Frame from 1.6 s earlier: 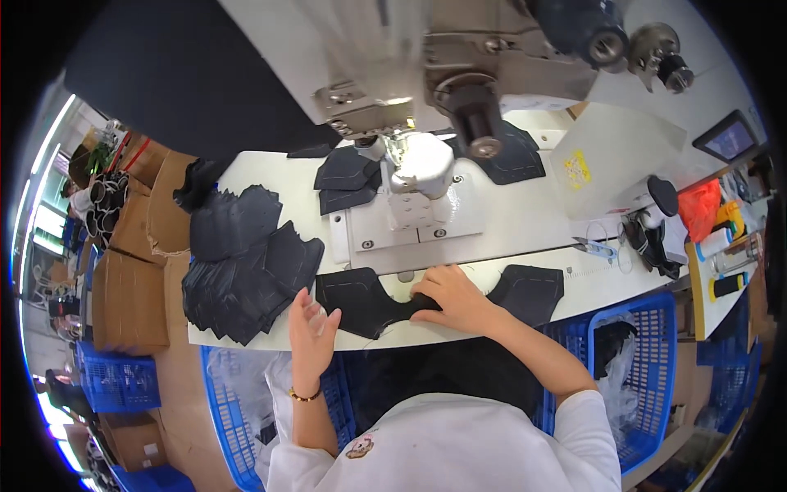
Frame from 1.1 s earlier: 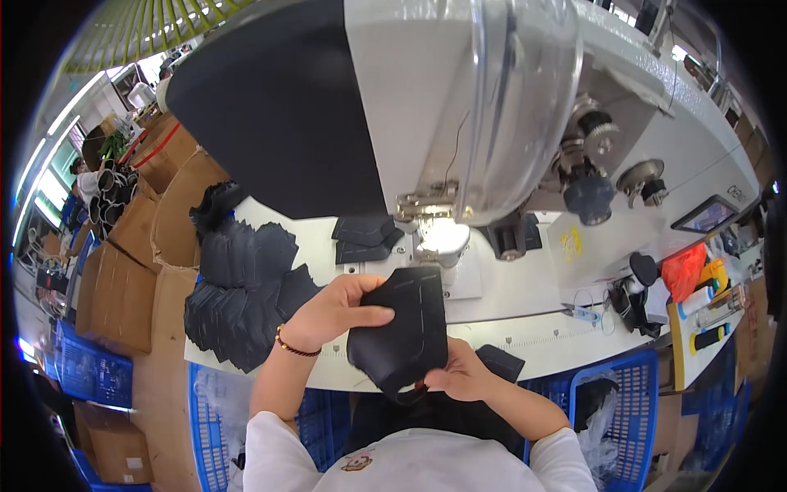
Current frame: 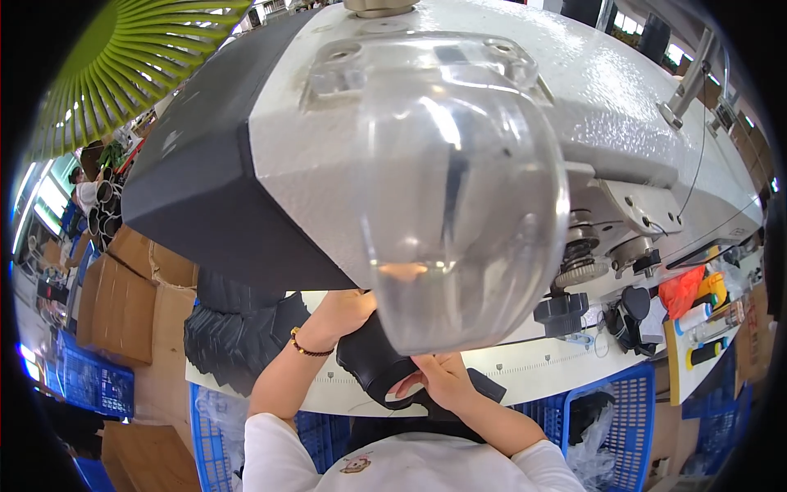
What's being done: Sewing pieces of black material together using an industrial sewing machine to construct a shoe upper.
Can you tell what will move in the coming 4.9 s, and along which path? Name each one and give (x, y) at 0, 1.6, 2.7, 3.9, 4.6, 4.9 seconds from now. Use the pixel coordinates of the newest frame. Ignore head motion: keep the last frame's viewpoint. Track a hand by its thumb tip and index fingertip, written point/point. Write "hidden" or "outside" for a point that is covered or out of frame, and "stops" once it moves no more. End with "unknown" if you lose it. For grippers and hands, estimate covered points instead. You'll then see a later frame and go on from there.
black shoe upper piece: (375, 359) (376, 384) (394, 384) (406, 304) (426, 313) (437, 300)
right hand: (419, 345)/(394, 361) (395, 333)/(387, 347) (400, 330)/(404, 331) (448, 329)/(453, 321) (455, 323)/(473, 317) (450, 330)/(460, 324)

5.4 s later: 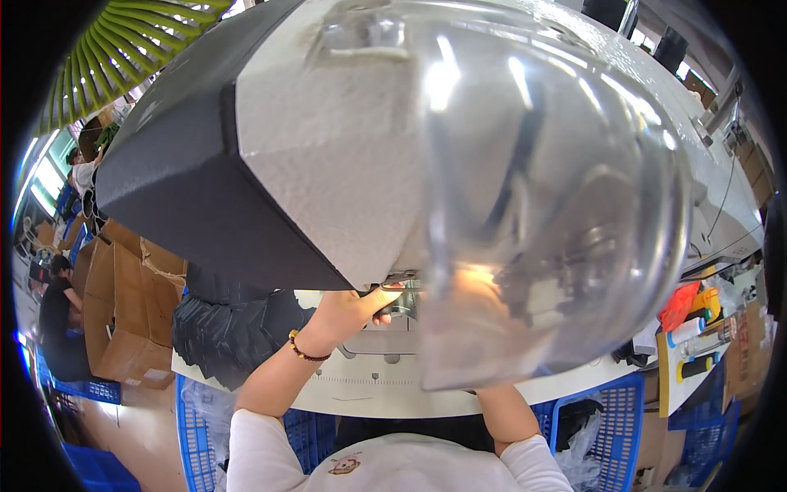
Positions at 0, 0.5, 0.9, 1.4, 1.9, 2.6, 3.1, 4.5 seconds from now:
black shoe upper piece: (406, 301) (401, 299) (407, 303) (401, 293) (423, 306) hidden hidden (391, 350)
left hand: (396, 291)/(400, 293) (392, 292)/(396, 299) (385, 288)/(398, 291) (381, 286)/(390, 292) (378, 272)/(382, 279) (379, 257)/(383, 260) (372, 262)/(376, 263) (397, 286)/(402, 288)
right hand: (444, 332)/(451, 326) (440, 337)/(443, 329) (428, 328)/(432, 305) (433, 321)/(440, 303) (439, 299)/(447, 285) (437, 295)/(439, 276) (441, 309)/(442, 296) (448, 324)/(436, 311)

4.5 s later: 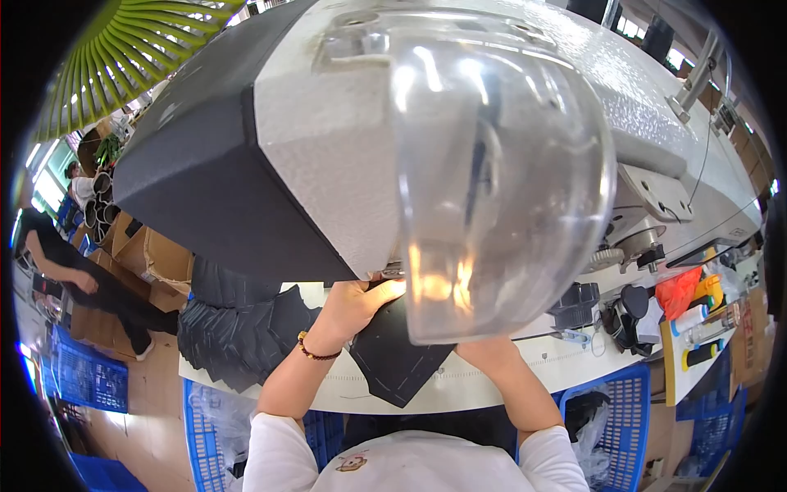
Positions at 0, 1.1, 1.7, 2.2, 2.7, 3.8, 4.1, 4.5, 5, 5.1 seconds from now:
black shoe upper piece: (396, 344) (392, 334) (395, 332) (389, 328) (380, 319) (377, 305) (379, 306) (378, 315) (356, 296) (354, 296)
left hand: (400, 281)/(404, 283) (408, 307)/(413, 298) (406, 299)/(405, 278) (401, 295)/(405, 291) unknown
right hand: (451, 317)/(439, 304) (441, 329)/(444, 314) (441, 329)/(440, 317) (446, 329)/(442, 321) (442, 319)/(437, 312) (439, 329)/(435, 318) (429, 302)/(429, 282) (438, 322)/(438, 303) (436, 336)/(438, 329) (436, 341)/(437, 337)

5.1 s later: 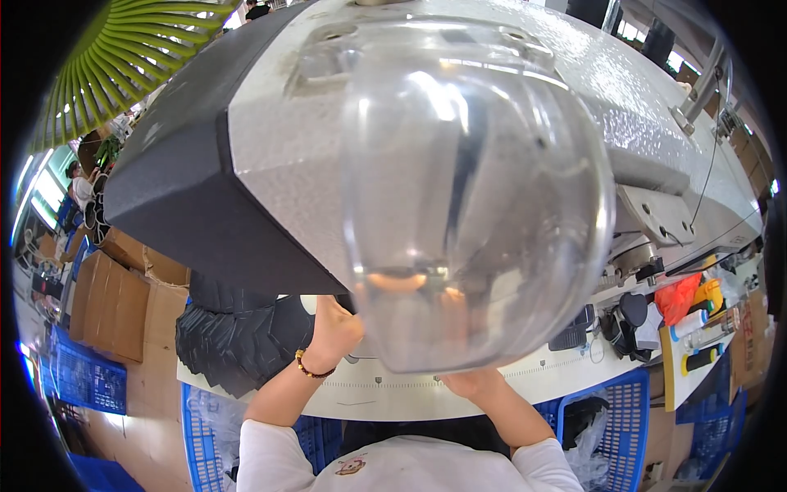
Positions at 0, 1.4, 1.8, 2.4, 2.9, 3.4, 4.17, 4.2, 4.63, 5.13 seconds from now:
black shoe upper piece: (350, 304) hidden hidden hidden (261, 320) stops
small stack of black shoe pieces: (572, 330) (572, 330) hidden hidden hidden hidden (474, 344) (476, 345) (483, 342) (486, 405)
left hand: (379, 291)/(372, 268) (384, 252)/(387, 231) (387, 257)/(389, 232) (297, 214)/(303, 193) (259, 338)/(242, 309) (429, 384)/(430, 356) (453, 394)/(461, 374) (452, 395)/(461, 376) (448, 408)/(457, 383) (412, 420)/(437, 402)
right hand: (432, 350)/(433, 346) (428, 324)/(433, 300) (420, 314)/(420, 295) (440, 310)/(449, 298) (424, 239)/(429, 218) (427, 221)/(425, 202) (502, 261)/(501, 247) (500, 264)/(499, 249) (504, 274)/(502, 263) (486, 460)/(494, 431)

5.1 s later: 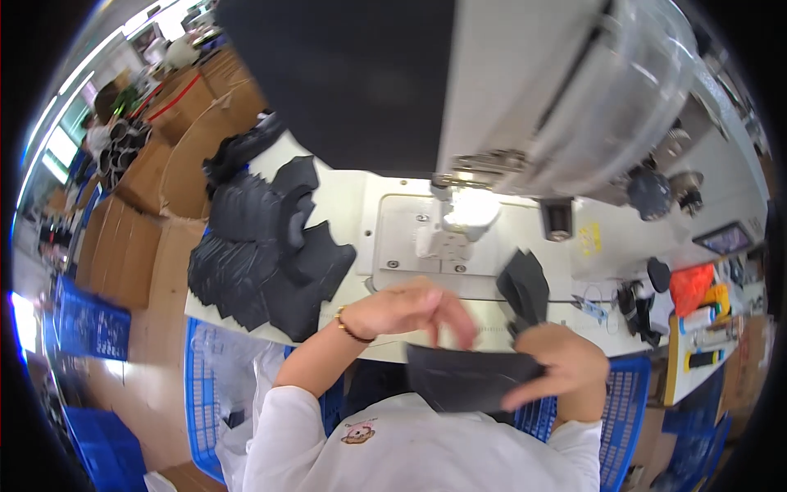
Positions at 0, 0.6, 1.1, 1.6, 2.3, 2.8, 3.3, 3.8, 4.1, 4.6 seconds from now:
small stack of black shoe pieces: (523, 344) (571, 341) (508, 283) (508, 279) (525, 299) stops
black shoe upper piece: hidden hidden hidden hidden (429, 296) (419, 281) (418, 284) (413, 276) stops
left hand: (450, 351)/(471, 339) (530, 394)/(544, 371) (482, 317)/(487, 294) (473, 322)/(483, 300) (457, 237)/(437, 255) (449, 214)/(447, 215) (444, 219)/(441, 224) (433, 216)/(435, 207) (437, 244)/(426, 209) (435, 223)/(435, 208)
right hand: (517, 406)/(526, 376) (636, 309)/(638, 311) (529, 215)/(551, 204) (538, 208)/(552, 206) (458, 308)/(445, 295) (457, 285)/(447, 265) (452, 288)/(448, 264) (450, 278)/(439, 262) (435, 299)/(424, 285) (438, 274)/(429, 262)

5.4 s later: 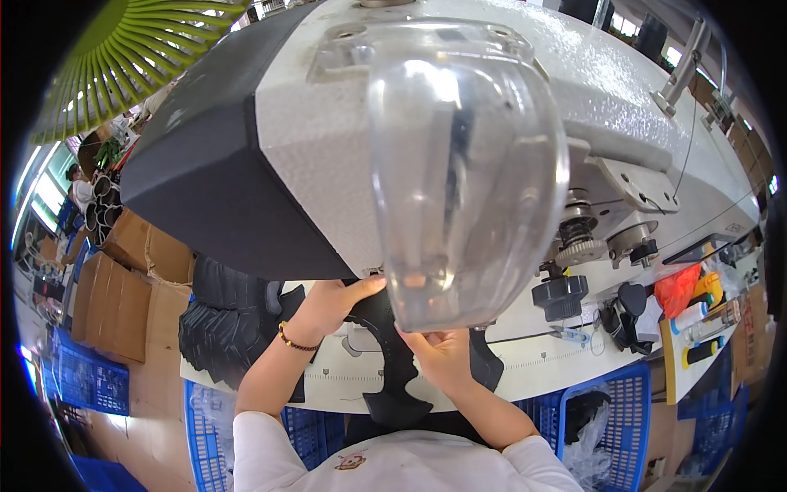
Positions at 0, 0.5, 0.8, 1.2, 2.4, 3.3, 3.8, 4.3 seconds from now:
black shoe upper piece: (396, 348) (412, 335) (412, 326) (410, 311) (415, 297) (415, 292) stops
left hand: (376, 276)/(380, 273) (394, 300)/(400, 298) (404, 310)/(405, 314) (405, 308)/(409, 298) (400, 284)/(399, 265) (399, 282)/(399, 281) (390, 284)/(392, 291) (390, 262)/(394, 269)
right hand: (406, 326)/(405, 310) (427, 328)/(428, 313) (443, 314)/(438, 304) (445, 310)/(442, 303) (441, 322)/(441, 297) (442, 324)/(445, 304) (440, 322)/(443, 302) (443, 313)/(447, 296)

